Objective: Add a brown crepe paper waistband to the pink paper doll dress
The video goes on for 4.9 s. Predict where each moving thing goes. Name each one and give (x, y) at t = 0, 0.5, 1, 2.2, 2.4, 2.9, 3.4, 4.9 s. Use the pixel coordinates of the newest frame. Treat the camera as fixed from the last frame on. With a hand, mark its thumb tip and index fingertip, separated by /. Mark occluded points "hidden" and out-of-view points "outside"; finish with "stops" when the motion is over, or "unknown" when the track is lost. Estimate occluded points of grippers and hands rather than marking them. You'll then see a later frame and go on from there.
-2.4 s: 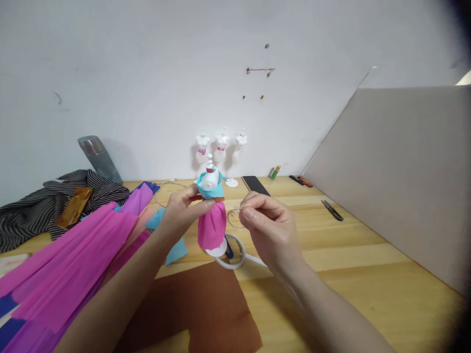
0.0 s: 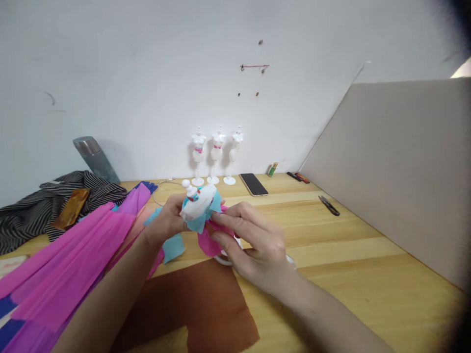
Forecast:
small mannequin in pink and blue paper dress: (206, 220) (211, 213) (215, 222) (208, 206) (210, 211) (211, 210) (213, 205) (209, 202)
right hand: (221, 226)/(207, 220) (215, 232)/(207, 214) (228, 219)/(232, 231) (219, 227)/(207, 204) (227, 221)/(213, 208) (229, 216)/(212, 214) (227, 219)/(211, 210) (230, 219)/(216, 195)

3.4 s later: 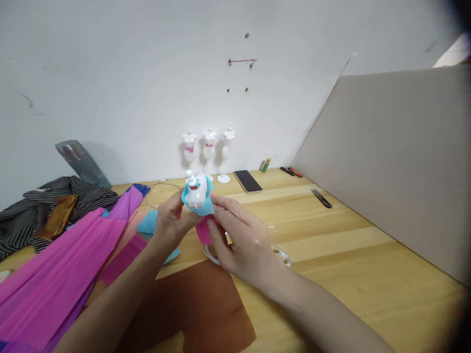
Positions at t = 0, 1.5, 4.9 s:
small mannequin in pink and blue paper dress: (201, 207) (196, 205) (203, 222)
right hand: (215, 221)/(198, 213) (218, 222)/(200, 198) (221, 215)/(217, 230)

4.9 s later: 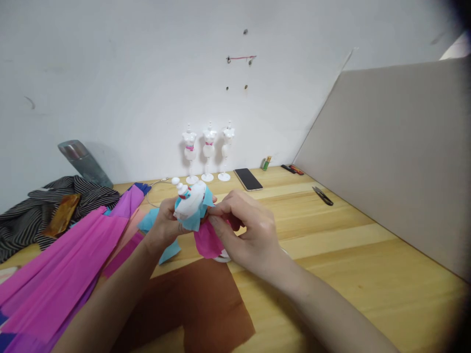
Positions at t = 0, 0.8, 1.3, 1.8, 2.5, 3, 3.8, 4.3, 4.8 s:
small mannequin in pink and blue paper dress: (200, 219) (201, 219) (200, 218) (201, 219) (204, 219) (204, 218) (203, 214) (199, 208) (197, 205)
right hand: (218, 212)/(214, 226) (217, 216)/(209, 223) (216, 214)/(210, 219) (218, 214)/(211, 222) (217, 209)/(223, 222) (212, 212)/(222, 218) (218, 207)/(210, 217) (216, 208)/(201, 206) (210, 214)/(197, 207)

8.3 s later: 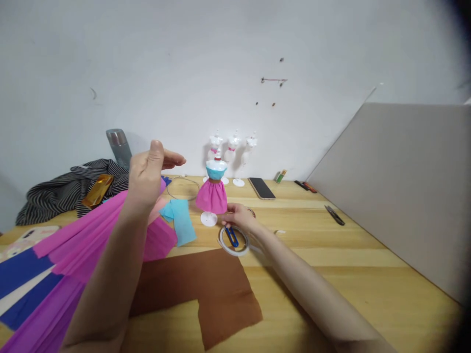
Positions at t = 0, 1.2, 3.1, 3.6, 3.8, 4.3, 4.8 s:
blue thread snips: (231, 235) (231, 235) (231, 235) (231, 235) (231, 233) (248, 227) (253, 232)
left hand: (158, 139)/(184, 160) (165, 159)/(165, 173) (203, 174)/(199, 192) (232, 206)/(214, 232) (279, 231)/(234, 248) (246, 230)/(223, 236) (251, 233)/(247, 242)
right hand: (219, 217)/(219, 215) (215, 241)/(228, 253) (240, 221)/(253, 230) (239, 229)/(248, 236) (227, 231)/(239, 239) (246, 226)/(254, 231) (255, 223)/(251, 206)

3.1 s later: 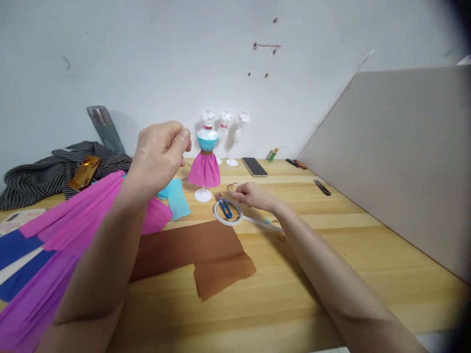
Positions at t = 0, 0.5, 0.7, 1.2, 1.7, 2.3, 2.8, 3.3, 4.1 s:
blue thread snips: (224, 206) (224, 206) (223, 205) (239, 194) (243, 191) (232, 193) (231, 185) (221, 178) (222, 177)
left hand: (190, 134)/(187, 153) (214, 125)/(202, 183) (264, 156)/(221, 194) (236, 195)/(215, 202) (241, 197)/(238, 206) (226, 197)/(215, 204) (225, 192)/(217, 203) (218, 187)/(211, 200) (217, 186)/(209, 198)
right hand: (231, 193)/(244, 200) (231, 202)/(239, 207) (220, 205)/(232, 211) (237, 196)/(245, 200) (245, 186)/(241, 173) (266, 163)/(268, 170) (257, 178)/(254, 180) (261, 163)/(271, 176) (273, 206)/(282, 210)

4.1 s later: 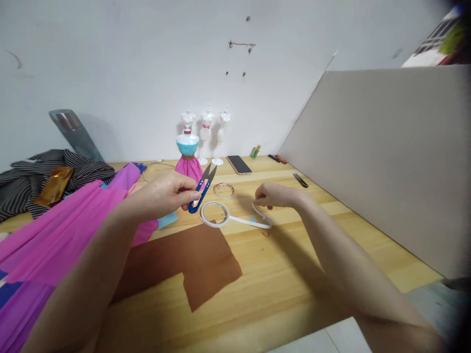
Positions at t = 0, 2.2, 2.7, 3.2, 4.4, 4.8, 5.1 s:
blue thread snips: (202, 187) (214, 190) (208, 182) (253, 218) (224, 198) stops
white tape roll: (215, 214) (215, 214) (215, 214) (215, 214) (215, 214) (220, 209) (221, 206)
left hand: (199, 195)/(193, 207) (215, 201)/(211, 212) (213, 196)/(203, 206) (242, 225)/(229, 242) (191, 224)/(192, 224) (196, 233)/(194, 228) (204, 224)/(200, 224)

